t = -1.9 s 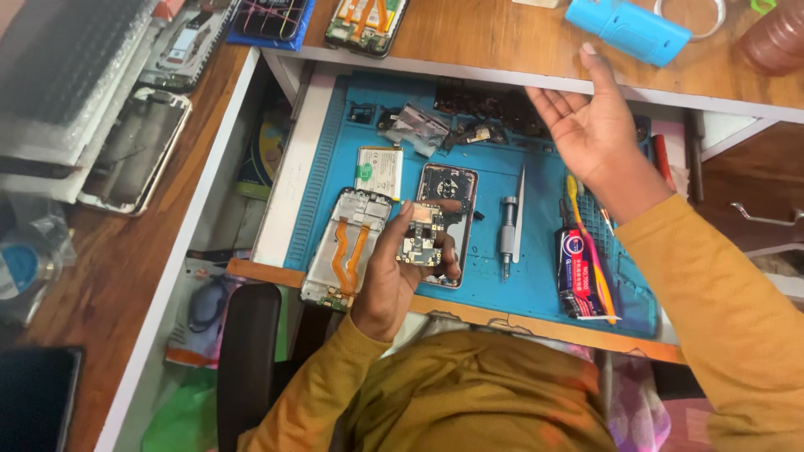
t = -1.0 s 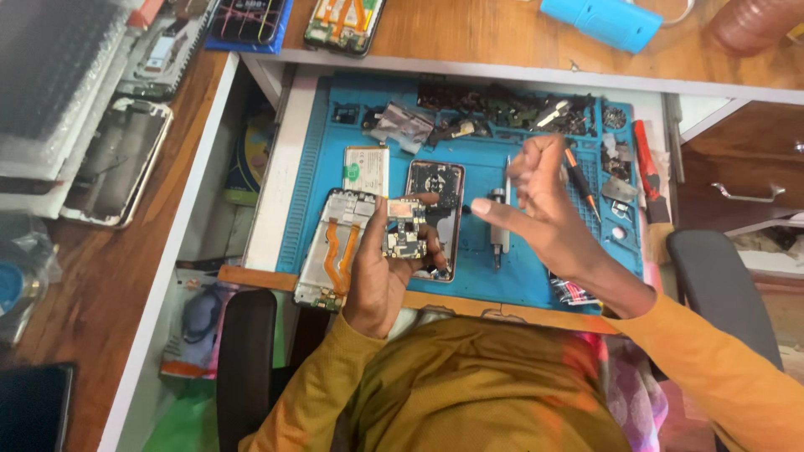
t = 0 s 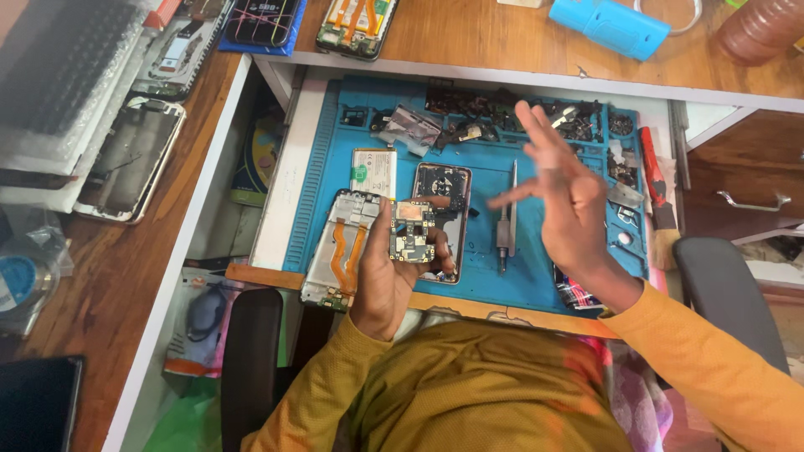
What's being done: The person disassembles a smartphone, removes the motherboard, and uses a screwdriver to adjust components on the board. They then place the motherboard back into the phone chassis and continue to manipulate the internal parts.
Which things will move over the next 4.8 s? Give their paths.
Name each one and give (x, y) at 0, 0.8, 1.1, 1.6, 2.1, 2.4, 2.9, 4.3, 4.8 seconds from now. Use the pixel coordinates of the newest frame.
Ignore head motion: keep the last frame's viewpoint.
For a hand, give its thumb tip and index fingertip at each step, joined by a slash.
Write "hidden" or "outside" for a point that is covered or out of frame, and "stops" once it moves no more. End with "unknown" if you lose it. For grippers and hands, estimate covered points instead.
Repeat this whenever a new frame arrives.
phone motherboard: (413, 231) (412, 234) (396, 220) (391, 224) (362, 214) (370, 220) (424, 232) (413, 249) (413, 249)
phone chassis with orange flex cables: (342, 249) (342, 249) (342, 249) (342, 249) (342, 249) (342, 249) (342, 249) (350, 250) (354, 214)
orange and black screwdriver: (589, 177) (589, 177) (589, 177) (589, 177) (589, 177) (589, 177) (591, 193) (476, 262) (493, 264)
left hand: (379, 200)/(446, 205) (374, 200)/(442, 200) (347, 197)/(392, 159) (343, 196)/(403, 166) (396, 251)/(355, 178) (395, 254)/(381, 187) (440, 224)/(429, 194) (339, 244)/(319, 204) (325, 206)/(347, 190)
right hand: (551, 163)/(518, 133) (539, 183)/(514, 133) (543, 197)/(513, 178) (590, 122)/(648, 71) (611, 134)/(612, 115) (585, 130)/(585, 115) (572, 175)/(597, 165) (482, 272)/(476, 255) (472, 267)/(479, 260)

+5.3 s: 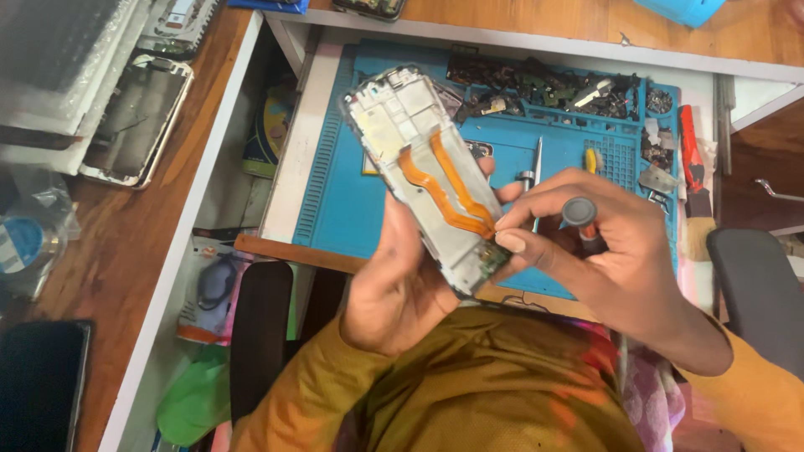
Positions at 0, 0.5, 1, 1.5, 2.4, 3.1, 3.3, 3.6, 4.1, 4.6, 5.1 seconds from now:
phone chassis with orange flex cables: (427, 180) (429, 210) (420, 214) (427, 215) (431, 220) (433, 232) (425, 228) (422, 225) (426, 226) stops
orange and black screwdriver: (587, 230) (582, 225) (572, 217) (586, 211) (587, 201) (634, 140) (622, 156) (581, 170) (584, 178) (580, 179) (551, 192)
left hand: (399, 211)/(440, 147) (443, 282)/(432, 146) (453, 289)/(434, 156) (466, 304)/(442, 158) (477, 299)/(447, 162) (495, 295)/(454, 186) (494, 293)/(475, 194) (487, 284)/(447, 175) (490, 289)/(457, 179) (489, 289)/(465, 186) (493, 287)/(474, 191)
right hand: (514, 241)/(510, 223) (522, 249)/(512, 234) (513, 249)/(508, 237) (517, 257)/(513, 242) (522, 255)/(522, 240) (687, 121)/(635, 149) (586, 182)/(599, 143) (556, 203)/(651, 85) (565, 203)/(652, 106) (564, 201)/(641, 105) (536, 214)/(575, 132)

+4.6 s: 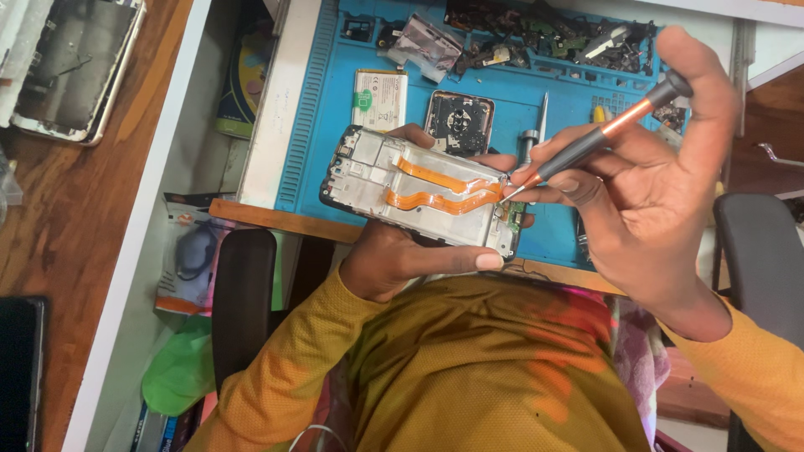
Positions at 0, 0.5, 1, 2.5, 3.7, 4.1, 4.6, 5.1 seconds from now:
orange and black screwdriver: (597, 138) (566, 153) (545, 156) (543, 166) (538, 169) (533, 170) (525, 173) (534, 165)
left hand: (488, 262)/(464, 145) (490, 258)/(472, 151) (491, 260)/(447, 150) (494, 257)/(461, 154) (489, 258)/(467, 174) (484, 251)/(458, 174) stops
right hand: (575, 164)/(675, 50) (543, 178)/(601, 79) (530, 180)/(572, 99) (535, 183)/(563, 108) (522, 176)/(561, 101) (527, 179)/(549, 114) (517, 177)/(544, 116) (546, 163)/(560, 102)

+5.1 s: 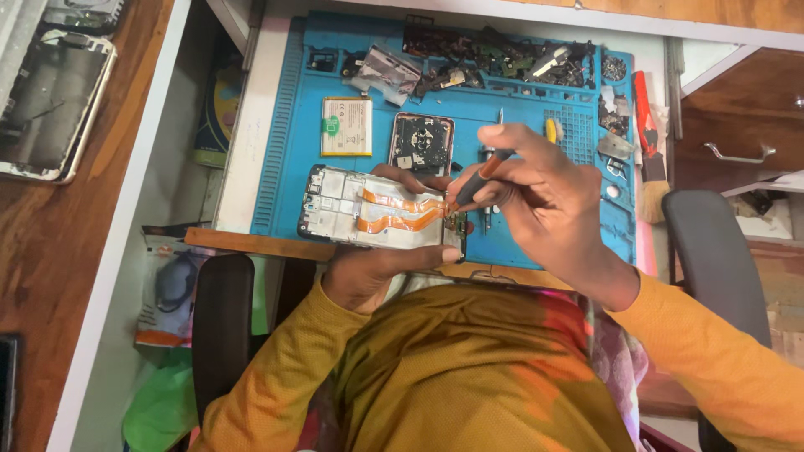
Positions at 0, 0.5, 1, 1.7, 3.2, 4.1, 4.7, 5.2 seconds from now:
phone chassis with orange flex cables: (382, 212) (385, 216) (388, 213) (386, 214) (381, 215) (389, 217) (332, 197) (345, 207)
orange and black screwdriver: (479, 180) (481, 186) (491, 183) (492, 183) (484, 204) (528, 156) (607, 93) (597, 164)
left hand: (450, 259)/(416, 188) (450, 261)/(418, 191) (452, 262)/(419, 191) (450, 263)/(417, 195) (449, 261)/(420, 192) (457, 263)/(427, 195) (391, 214)/(367, 121) (395, 208)/(401, 167)
right hand: (491, 177)/(490, 124) (484, 190)/(492, 130) (480, 196)/(504, 132) (470, 200)/(507, 128) (483, 209)/(497, 159) (514, 175)/(569, 93) (586, 97)/(618, 46) (582, 127)/(597, 113)

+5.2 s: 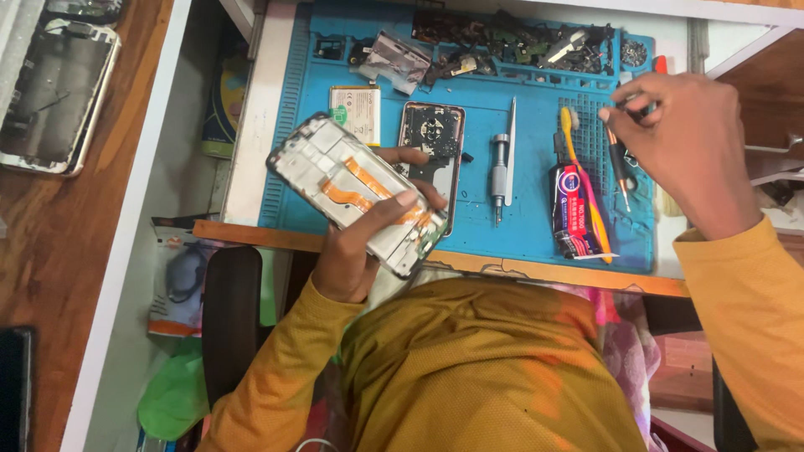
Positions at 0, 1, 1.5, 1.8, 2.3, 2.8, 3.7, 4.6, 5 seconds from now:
phone motherboard: hidden (410, 193) (410, 193) (410, 193) (424, 192) (471, 126) (492, 114) (440, 164) (369, 151)
phone chassis with orange flex cables: (358, 195) (368, 188) (345, 174) (321, 171) (320, 169) (324, 173) (338, 185) (344, 185) (344, 185)
silver precision screwdriver: (499, 178) (504, 169) (509, 195) (519, 186) (536, 170) stops
left hand: (409, 197)/(415, 154) (298, 145)/(404, 127) (266, 145)/(367, 112) (233, 146)/(343, 110) (238, 142)/(334, 106) (254, 142)/(335, 113) (364, 166)/(292, 92) (401, 205)/(387, 139) (365, 166)/(356, 119)
right hand: (604, 114)/(621, 99) (508, 184)/(506, 160) (503, 186)/(502, 163) (464, 189)/(472, 160) (429, 217)/(439, 181) (499, 127)/(498, 113) (516, 112)/(515, 98) (466, 175)/(459, 143) (440, 197)/(429, 174)

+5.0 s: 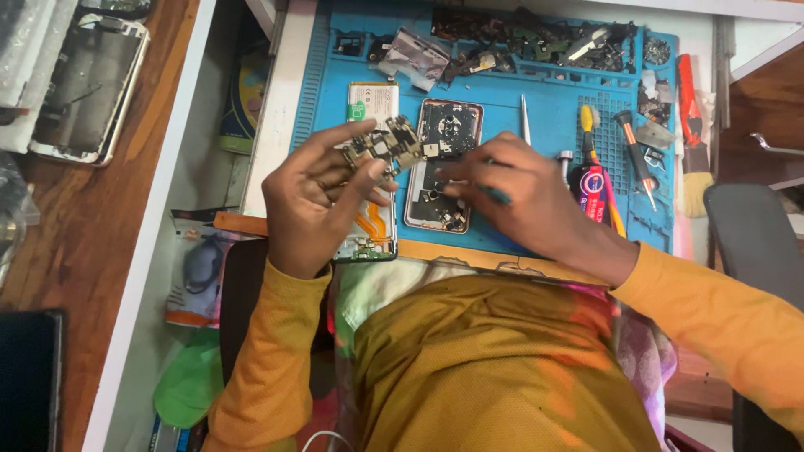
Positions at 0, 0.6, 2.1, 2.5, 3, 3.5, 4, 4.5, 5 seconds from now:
phone motherboard: (384, 148) (397, 168) (417, 191) (440, 180) (449, 182) (439, 188) (445, 188) (444, 180) (455, 177)
left hand: (379, 165)/(370, 119) (408, 201)/(391, 134) (434, 208)/(435, 169) (436, 210)/(441, 181) (441, 213)/(448, 190) (444, 210)/(440, 167) (441, 214)/(439, 177) (438, 210)/(434, 171) (441, 208)/(435, 181)
right hand: (452, 196)/(441, 173) (464, 208)/(441, 185) (469, 207)/(450, 186) (472, 193)/(467, 146) (472, 205)/(472, 169) (475, 208)/(474, 171) (475, 208)/(468, 175) (467, 206)/(458, 179) (465, 203)/(453, 177)

